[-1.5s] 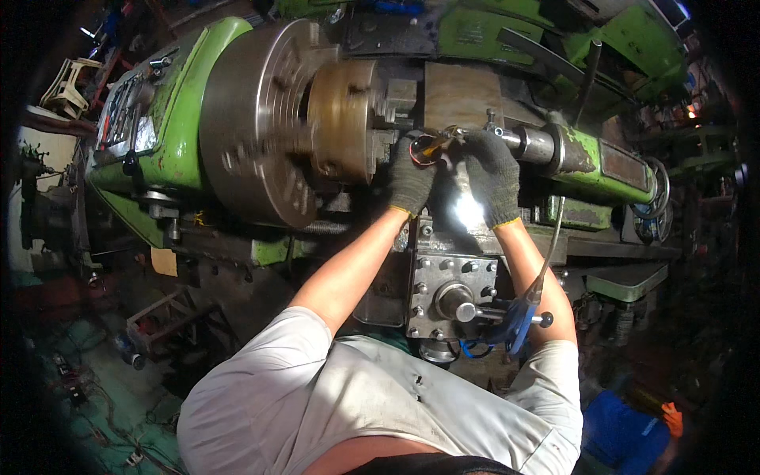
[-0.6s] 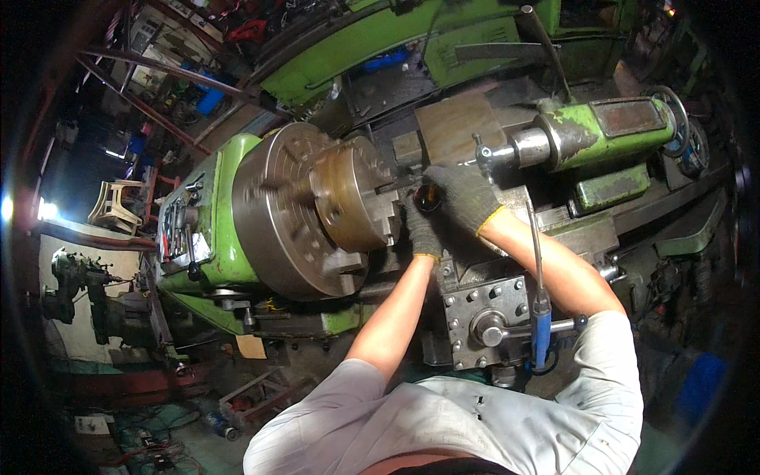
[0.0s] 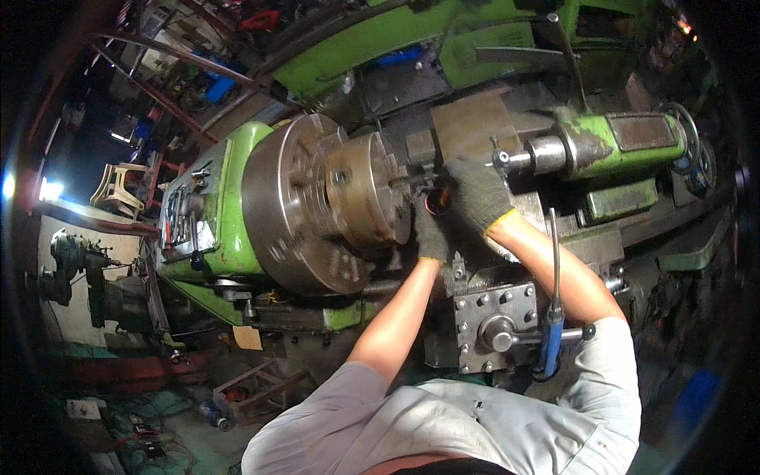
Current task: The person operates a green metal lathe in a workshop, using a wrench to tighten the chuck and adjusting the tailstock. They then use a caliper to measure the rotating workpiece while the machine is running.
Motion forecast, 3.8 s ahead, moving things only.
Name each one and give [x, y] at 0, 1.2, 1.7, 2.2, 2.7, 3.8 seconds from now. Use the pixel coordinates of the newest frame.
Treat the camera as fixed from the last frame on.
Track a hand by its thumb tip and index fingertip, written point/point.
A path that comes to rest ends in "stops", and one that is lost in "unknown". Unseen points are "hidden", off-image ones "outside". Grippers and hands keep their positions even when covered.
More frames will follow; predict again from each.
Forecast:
small red oil can: [437, 201] [442, 200] [449, 201] [469, 206] hidden [500, 229]
yellow-handled brush: [443, 197] [446, 197] [453, 195] [462, 192] [498, 203] [505, 228]
left hand: [434, 196]/[444, 182] [436, 197]/[447, 181] [464, 202]/[448, 186] [464, 219]/[458, 191] [482, 240]/[485, 207] [497, 239]/[500, 211]
right hand: [450, 188]/[452, 175] [451, 193]/[448, 177] [459, 187]/[457, 173] [494, 175]/[485, 163] [496, 242]/[482, 226] [522, 236]/[520, 222]

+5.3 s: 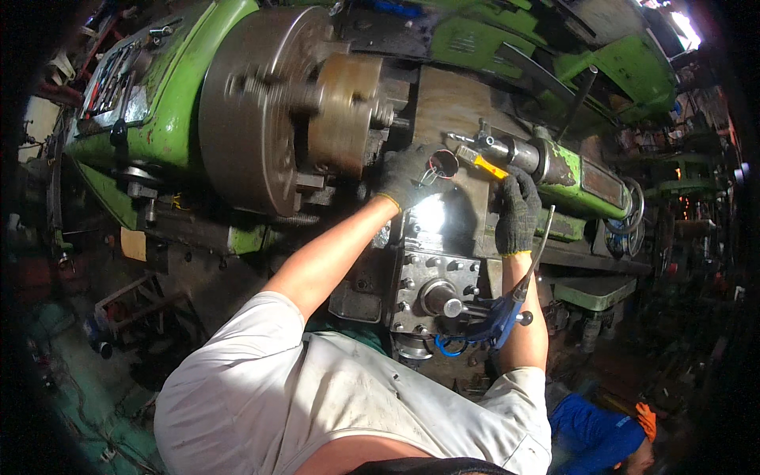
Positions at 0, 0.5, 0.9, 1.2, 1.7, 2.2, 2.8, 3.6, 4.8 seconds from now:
small red oil can: [442, 165] [444, 150] [448, 148] [448, 150] [448, 147] [450, 146] [445, 142] [446, 146] [444, 149]
yellow-handled brush: [482, 164] [479, 134] [483, 130] [486, 135] [483, 128] [485, 127] [490, 133] [500, 139] [487, 137]
left hand: [449, 187]/[442, 153] [450, 164]/[440, 139] [445, 162]/[439, 141] [451, 168]/[441, 133] [443, 169]/[438, 130] [447, 163]/[444, 132] [445, 155]/[445, 136] [447, 157]/[448, 137] [444, 166]/[441, 143]
right hand: [509, 176]/[503, 170] [503, 143]/[504, 133] [501, 135]/[501, 125] [508, 142]/[507, 132] [503, 127]/[503, 120] [508, 125]/[508, 119] [496, 135]/[495, 125] [499, 146]/[505, 130] [500, 150]/[499, 134]

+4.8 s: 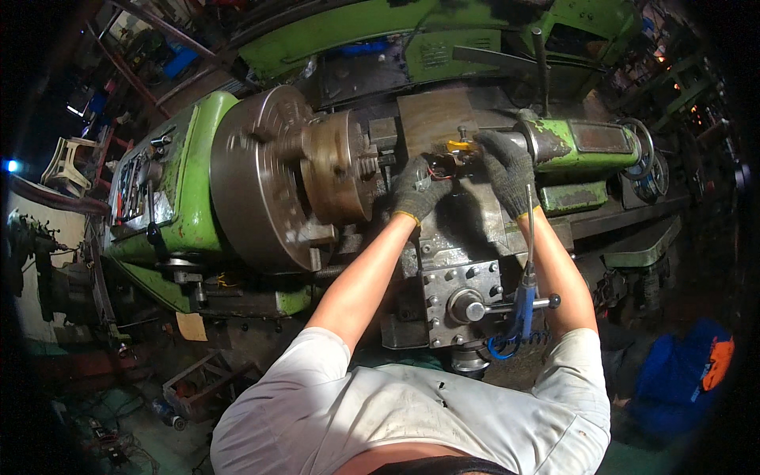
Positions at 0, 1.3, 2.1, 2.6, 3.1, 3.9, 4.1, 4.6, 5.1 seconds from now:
small red oil can: [441, 167] [443, 161] [466, 218] [471, 223] stops
yellow-handled brush: [458, 146] [462, 150] [487, 217] [495, 223] stops
left hand: [449, 182]/[439, 163] [457, 166]/[451, 150] [468, 234]/[462, 207] [389, 229]/[391, 217] [388, 290]/[390, 274] [375, 277]/[355, 272] [390, 278]/[368, 271] [357, 293]/[349, 284] [367, 281]/[353, 281]
right hand: [484, 151]/[479, 136] [477, 153]/[475, 133] [482, 221]/[485, 200] [603, 328]/[606, 323] [558, 355]/[560, 349] [664, 308]/[651, 314] unknown

